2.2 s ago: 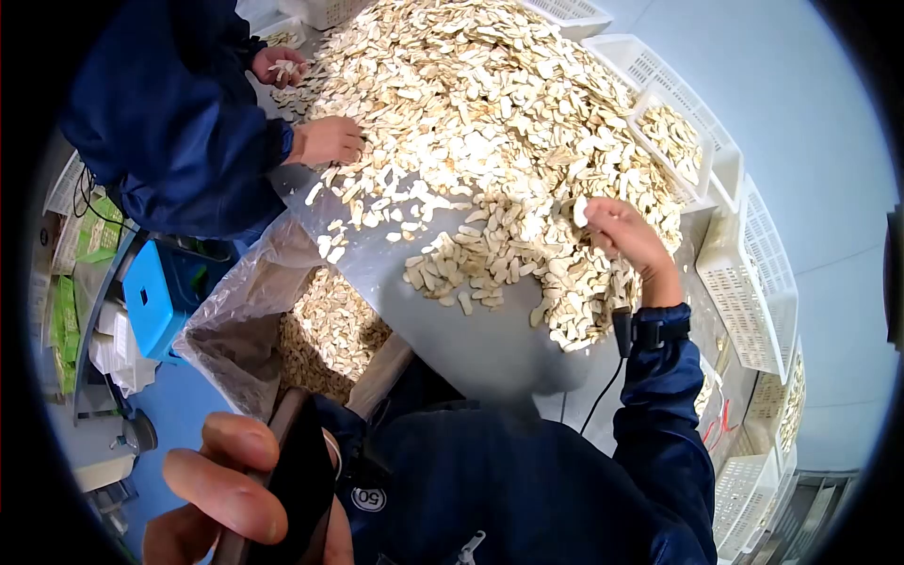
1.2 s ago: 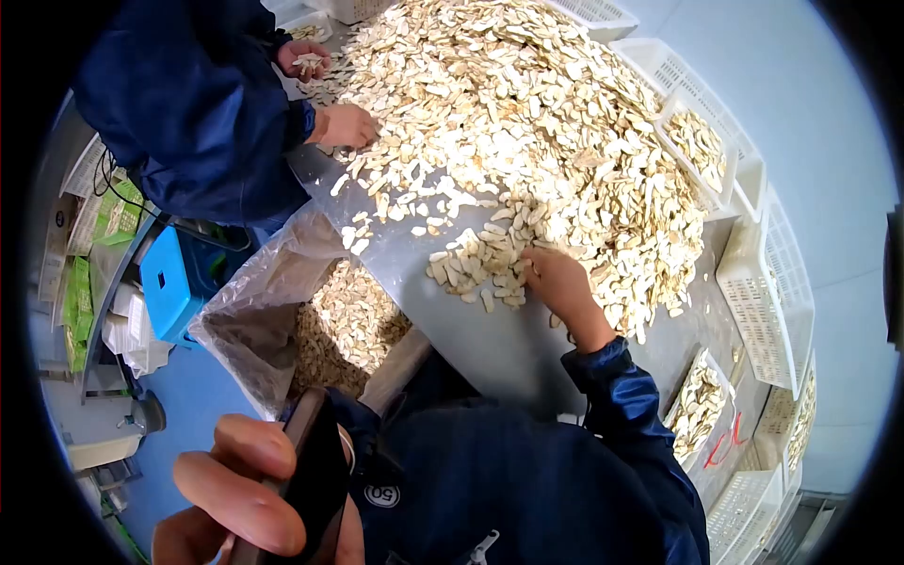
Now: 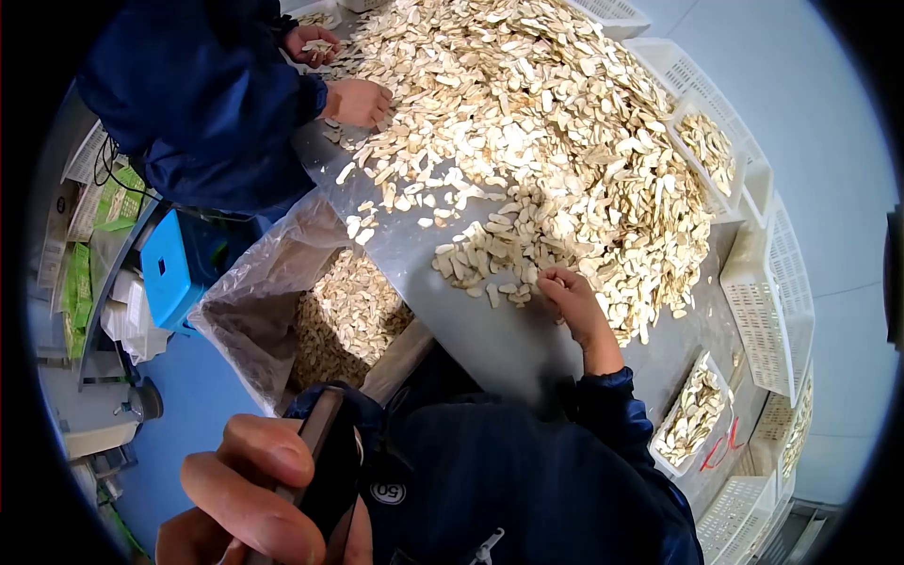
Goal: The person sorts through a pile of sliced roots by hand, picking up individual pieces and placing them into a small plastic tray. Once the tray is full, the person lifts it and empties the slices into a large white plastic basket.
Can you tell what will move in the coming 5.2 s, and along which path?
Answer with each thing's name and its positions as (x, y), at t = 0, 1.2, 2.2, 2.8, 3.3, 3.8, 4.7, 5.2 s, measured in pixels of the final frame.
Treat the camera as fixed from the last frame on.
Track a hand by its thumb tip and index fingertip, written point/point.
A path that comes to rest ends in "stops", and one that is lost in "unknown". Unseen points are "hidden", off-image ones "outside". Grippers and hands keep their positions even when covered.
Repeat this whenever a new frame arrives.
black smartphone: (314, 477) (322, 469) (321, 445) (325, 456) (321, 449) (325, 444) (322, 446) (304, 435)
small cluster of root slices: (484, 260) (484, 260) (484, 260) (484, 260) (484, 260) (484, 260) (484, 260) (455, 259)
right hand: (541, 281)/(538, 282) (503, 273)/(504, 261) (500, 239)/(509, 236) (503, 249)/(504, 240) (509, 237)/(510, 236) (505, 255)/(514, 250) (480, 261)/(479, 253) (463, 266)/(472, 247)

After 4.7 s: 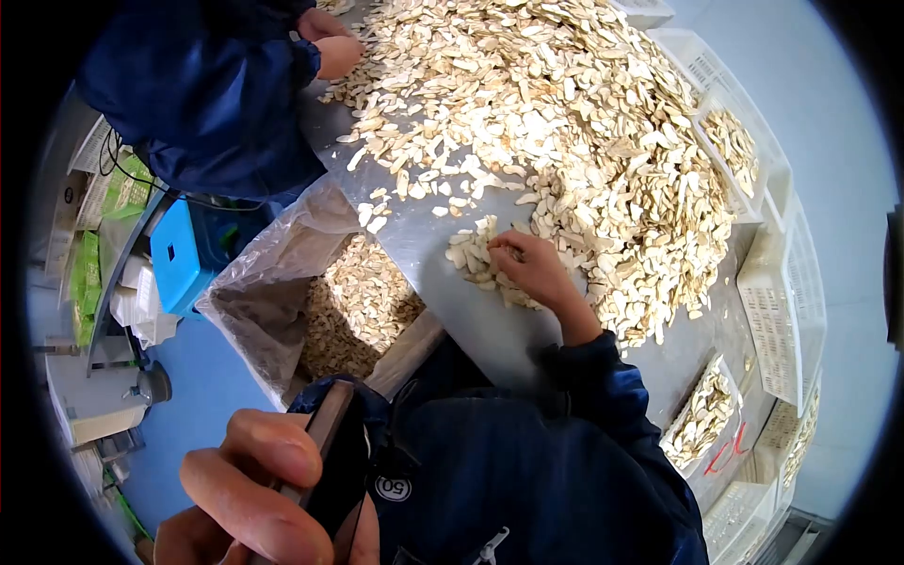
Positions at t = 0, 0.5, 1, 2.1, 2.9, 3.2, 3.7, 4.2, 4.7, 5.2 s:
black smartphone: (323, 473) (304, 462) (290, 460) (302, 464) (347, 504) (377, 517) (484, 509) (451, 495) (378, 528) (326, 493)
handful of root slices: hidden hidden hidden (570, 250) (606, 266) (617, 278) (714, 374) (715, 408) stops
small cluster of root slices: (482, 258) (471, 254) (474, 250) (513, 255) stops
right hand: (496, 255)/(496, 245) (478, 259)/(488, 239) (485, 256)/(492, 239) (612, 220)/(570, 209) (651, 243)/(606, 220) (661, 258)/(619, 234) (733, 357)/(727, 343) (726, 428)/(735, 428) (586, 312)/(589, 297) (532, 274)/(540, 275)

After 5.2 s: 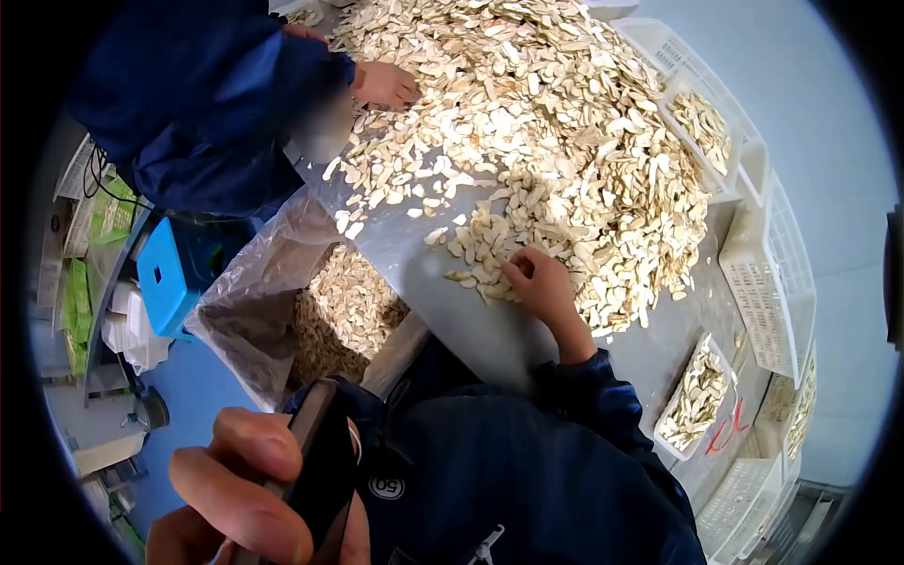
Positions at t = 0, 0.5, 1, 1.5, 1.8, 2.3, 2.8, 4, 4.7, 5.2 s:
black smartphone: (307, 473) (312, 467) (318, 460) (311, 451) hidden hidden hidden (295, 446) hidden hidden
small cluster of root slices: (483, 250) (483, 250) (483, 250) (483, 250) (483, 250) (483, 250) (483, 250) (483, 250) (483, 250) (460, 249)
right hand: (509, 267)/(517, 267) (555, 265)/(551, 266) (543, 275)/(544, 263) (498, 302)/(499, 285) (515, 288)/(519, 279) (529, 295)/(532, 286) (533, 304)/(532, 287) (499, 289)/(496, 280) (475, 249)/(488, 242) (456, 254)/(469, 250)

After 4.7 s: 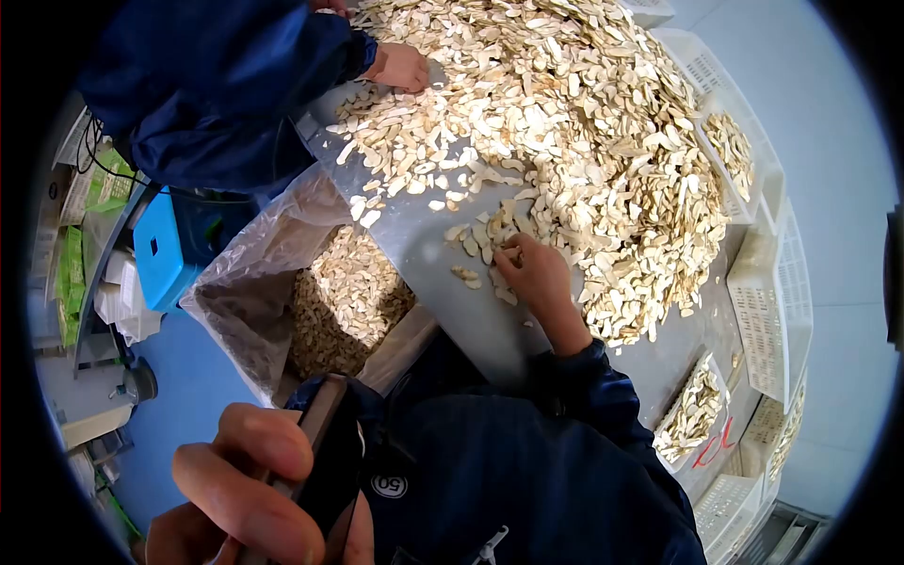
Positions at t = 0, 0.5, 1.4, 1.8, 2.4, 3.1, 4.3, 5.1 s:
black smartphone: hidden hidden (308, 458) (303, 448) (294, 449) (334, 541) (327, 431) (328, 424)
small pale root slice: hidden hidden hidden (506, 222) (516, 227) (855, 231) hidden hidden
right hand: (498, 251)/(512, 245) (479, 255)/(492, 251) (515, 229)/(510, 213) (509, 228)/(508, 215) (502, 226)/(505, 219) (848, 235)/(857, 240) (500, 238)/(502, 230) (550, 236)/(546, 239)

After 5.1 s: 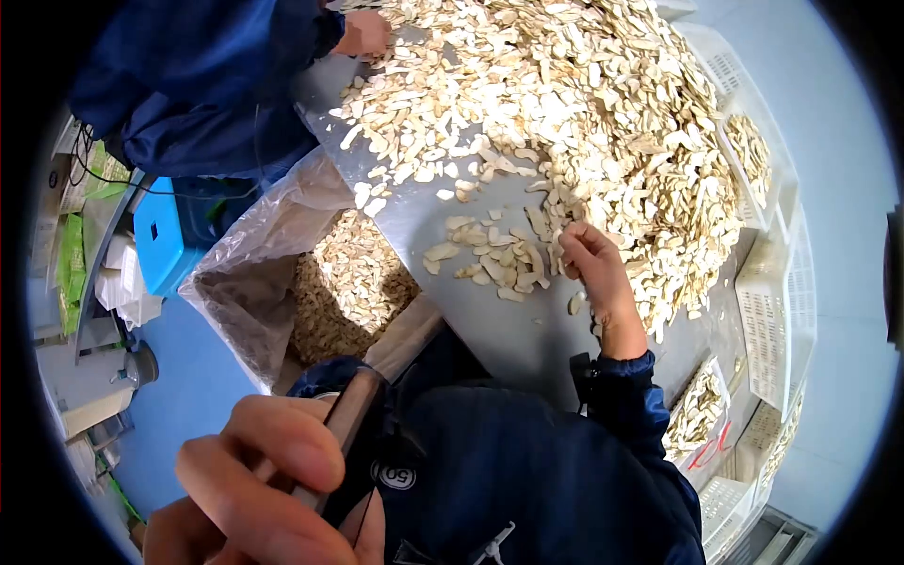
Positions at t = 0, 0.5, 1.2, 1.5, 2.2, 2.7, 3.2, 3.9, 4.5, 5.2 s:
black smartphone: (331, 463) (346, 477) (344, 463) (342, 462) (334, 459) (344, 461) (347, 458) (352, 480) (352, 480) (361, 486)
oblong pale root slice: (566, 230) (582, 263) (541, 263) hidden hidden hidden hidden hidden hidden hidden
right hand: (564, 234)/(560, 237) (582, 261)/(568, 246) (527, 274)/(540, 255) (494, 275)/(498, 262) (527, 266)/(532, 252) (543, 265)/(547, 256) (536, 247)/(542, 229) (550, 285)/(557, 267) (540, 279)/(545, 260) (509, 265)/(516, 256)

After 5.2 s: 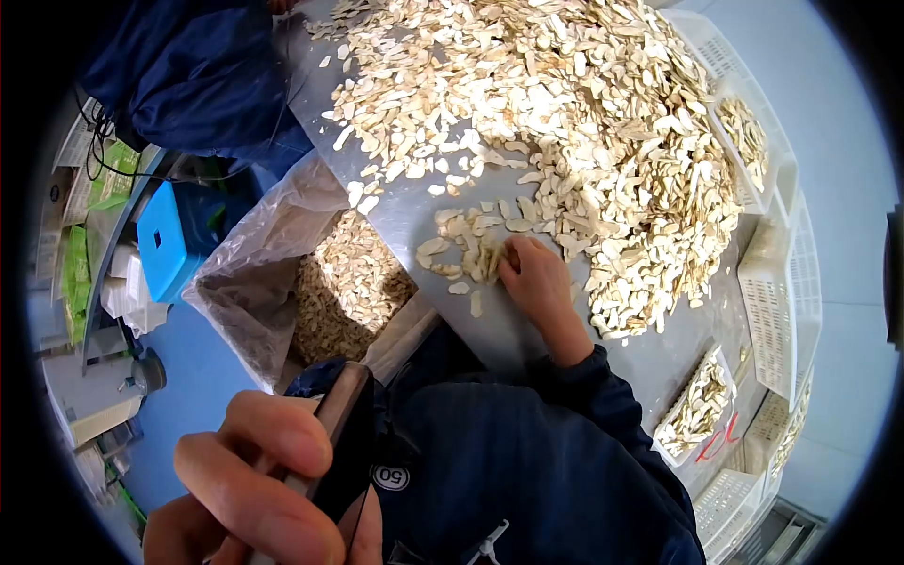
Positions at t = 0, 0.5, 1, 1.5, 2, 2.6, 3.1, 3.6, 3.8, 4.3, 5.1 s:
black smartphone: (326, 460) (325, 463) (314, 489) (293, 525) (282, 521) (322, 556) (255, 499) (234, 468) (228, 476) (192, 473) (164, 451)
rounded pale root slice: (501, 251) (534, 257) (543, 293) (485, 354) hidden hidden hidden hidden hidden hidden hidden
thin pale root slice: hidden hidden hidden (491, 251) (492, 250) (729, 171) hidden hidden hidden hidden hidden
small cluster of root slices: (465, 249) (465, 249) (465, 249) (465, 249) (465, 249) (465, 249) (465, 249) (420, 235) (379, 253) hidden hidden
right hand: (501, 257)/(509, 247) (532, 260)/(532, 274) (540, 285)/(532, 293) (482, 352)/(467, 352) (501, 256)/(498, 242) (731, 167)/(719, 160) (518, 311)/(545, 262) (425, 285)/(454, 225) (411, 279)/(427, 229) (463, 226)/(466, 193) (465, 175)/(463, 170)

